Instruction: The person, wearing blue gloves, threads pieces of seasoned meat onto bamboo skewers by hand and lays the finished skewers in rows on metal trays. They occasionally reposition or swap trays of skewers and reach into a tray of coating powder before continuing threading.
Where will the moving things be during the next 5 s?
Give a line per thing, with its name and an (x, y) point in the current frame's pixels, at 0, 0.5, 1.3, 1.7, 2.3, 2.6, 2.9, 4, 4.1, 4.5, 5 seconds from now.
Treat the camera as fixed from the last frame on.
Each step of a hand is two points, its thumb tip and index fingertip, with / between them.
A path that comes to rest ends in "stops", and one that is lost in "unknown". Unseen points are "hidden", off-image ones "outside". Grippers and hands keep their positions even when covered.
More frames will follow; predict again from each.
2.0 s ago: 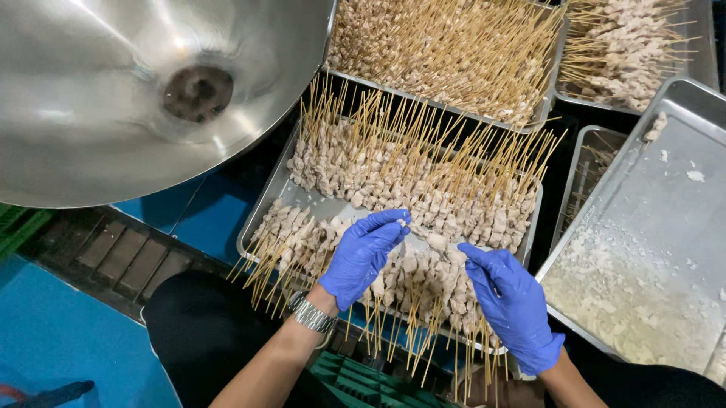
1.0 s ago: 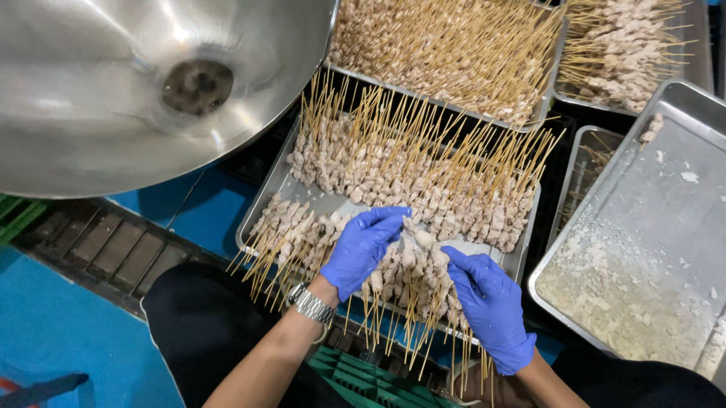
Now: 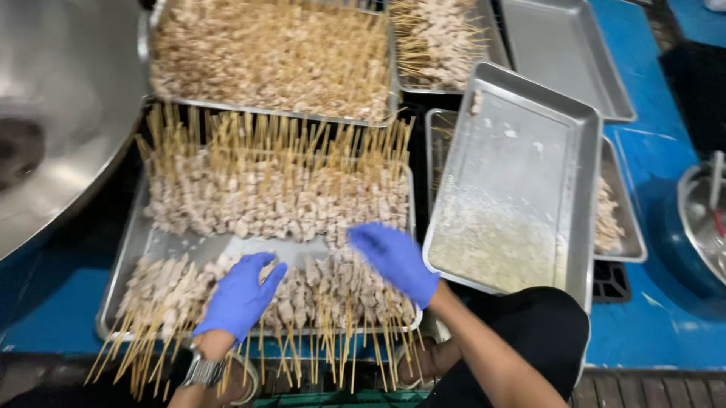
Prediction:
single bamboo meat skewer: (476, 104) (476, 104) (465, 73) (399, 104) (319, 242) hidden hidden hidden hidden hidden hidden
left hand: (282, 268)/(269, 256) (310, 260)/(297, 245) (289, 177)/(276, 172) (296, 194)/(286, 192) (317, 218)/(312, 228) (347, 252)/(337, 255) (342, 256)/(328, 257) (335, 268)/(331, 264) (346, 269)/(334, 275) (319, 263)/(308, 261) (441, 227)/(432, 211)
right hand: (355, 243)/(351, 230) (479, 159)/(482, 159) (480, 88)/(480, 87) (431, 137)/(426, 133) (376, 228)/(368, 221) (394, 232)/(385, 226) (405, 231)/(395, 225) (376, 247)/(371, 240) (373, 248)/(363, 241) (393, 231)/(390, 220) (605, 273)/(610, 281)

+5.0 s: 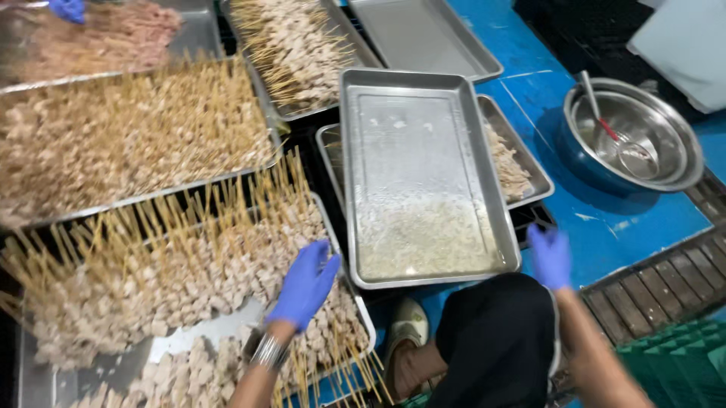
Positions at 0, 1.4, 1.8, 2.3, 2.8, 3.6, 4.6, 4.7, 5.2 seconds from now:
empty metal tray with greasy residue: (420, 176) (565, 174) (589, 208) (602, 220) (654, 236) (693, 262) (552, 93) (533, 76) (432, 39)
left hand: (336, 257)/(326, 242) (502, 172)/(491, 169) (535, 216)/(525, 213) (553, 246)/(545, 239) (592, 277)/(588, 271) (590, 292)/(586, 286) (407, 198)/(400, 177) (362, 206)/(355, 187) unknown
right hand: (528, 226)/(537, 231) (568, 285)/(553, 270) (576, 317)/(559, 302) (570, 320)/(558, 312) (571, 316)/(553, 304) (555, 313)/(539, 297) (553, 149)/(547, 137) (535, 122)/(529, 111) (443, 50)/(431, 47)

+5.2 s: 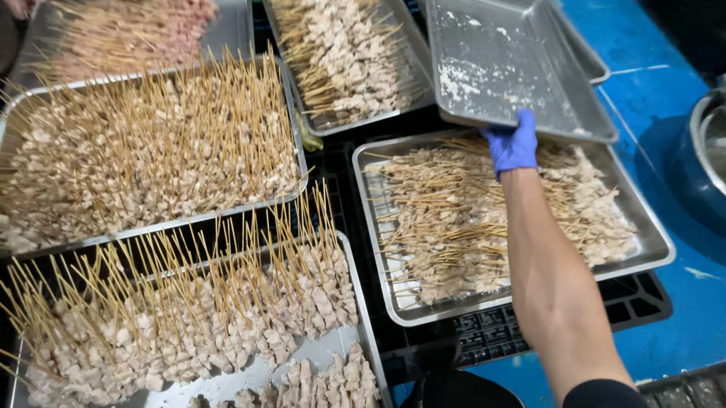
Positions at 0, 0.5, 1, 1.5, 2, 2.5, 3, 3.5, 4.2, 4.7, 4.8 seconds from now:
empty metal tray with greasy residue: (510, 57) (514, 76) stops
metal tray of loosely piled meat skewers: (499, 218) (499, 218) (504, 272) (500, 331) (509, 343) (523, 345) (525, 351) (521, 353) outside outside outside
right hand: (532, 86)/(509, 76) (493, 233)/(483, 233) outside outside outside outside outside outside outside outside outside

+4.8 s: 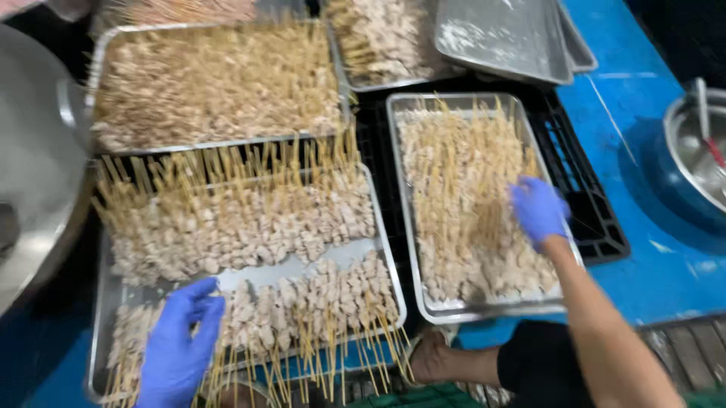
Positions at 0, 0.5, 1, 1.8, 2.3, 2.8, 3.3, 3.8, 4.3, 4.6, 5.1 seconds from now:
metal tray of loosely piled meat skewers: (476, 204) (490, 194) (471, 196) (463, 202) stops
metal tray with two neat rows of skewers: (247, 272) (276, 262) (262, 261) (252, 268) stops
small bunch of meat skewers: hidden hidden hidden hidden (444, 283) (446, 275) (454, 273) (448, 238) (337, 263) (303, 270) (291, 266)
left hand: (219, 306)/(210, 283) (117, 304)/(117, 331) (125, 285)/(113, 314) (179, 309)/(155, 290) (199, 312)/(177, 290) (204, 305)/(183, 283) (248, 300)/(241, 276) (462, 265)/(447, 235) (353, 279)/(345, 259) (309, 281)/(309, 264) (287, 272)/(285, 259)
right hand: (509, 194)/(515, 193) (565, 196)/(572, 205) (541, 197)/(548, 202) (441, 248)/(455, 243) (433, 254)/(448, 254) (445, 256)/(452, 262) (469, 248)/(464, 249) (470, 214)/(461, 210) (354, 270)/(350, 259) (322, 267)/(321, 255) (305, 256)/(307, 252)

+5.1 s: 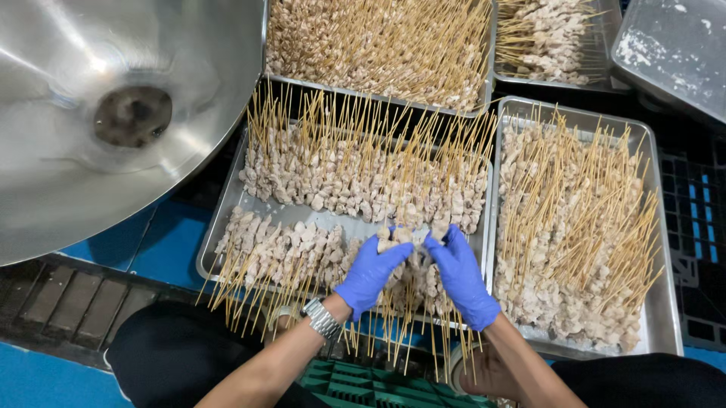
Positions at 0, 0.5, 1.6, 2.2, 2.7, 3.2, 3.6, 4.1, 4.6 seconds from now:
small bunch of meat skewers: (408, 243) (415, 250) (420, 250) (426, 258) (432, 268) (430, 254) (465, 259) (449, 250) (419, 242)
left hand: (406, 248)/(400, 233) (409, 255)/(412, 243) (416, 255)/(416, 238) (414, 249)/(417, 238) (420, 254)/(431, 241) (420, 250)/(426, 238) (394, 224)/(396, 208) (406, 251)/(408, 240) (350, 245)/(353, 238)
right hand: (430, 240)/(428, 235) (422, 265)/(429, 251) (428, 257)/(427, 252) (442, 247)/(437, 247) (451, 245)/(445, 244) (419, 266)/(417, 253) (477, 227)/(466, 230) (449, 251)/(449, 234) (414, 248)/(409, 229)

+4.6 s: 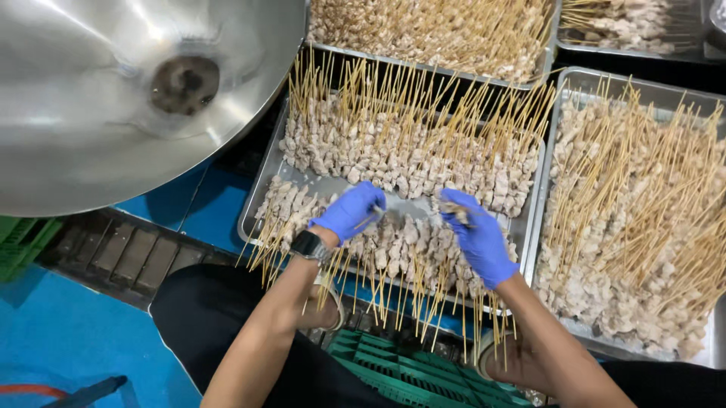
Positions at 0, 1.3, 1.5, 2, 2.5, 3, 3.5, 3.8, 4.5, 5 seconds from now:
small bunch of meat skewers: (451, 212) (387, 221) (383, 224) (377, 226) (372, 225) (372, 225) hidden hidden hidden hidden
left hand: (379, 211)/(382, 204) (385, 211)/(391, 187) (387, 239)/(392, 197) (380, 203)/(387, 189) (377, 193)/(378, 190) (372, 203)/(369, 189) (382, 213)/(386, 196) (382, 221)/(382, 203) (528, 299)/(551, 269) outside
right hand: (446, 218)/(441, 197) (390, 221)/(392, 207) (390, 225)/(390, 213) (378, 245)/(380, 221) (385, 208)/(386, 204) (381, 212)/(372, 201) (384, 201)/(390, 183) (549, 220)/(554, 209) (683, 261)/outside (716, 264)/outside

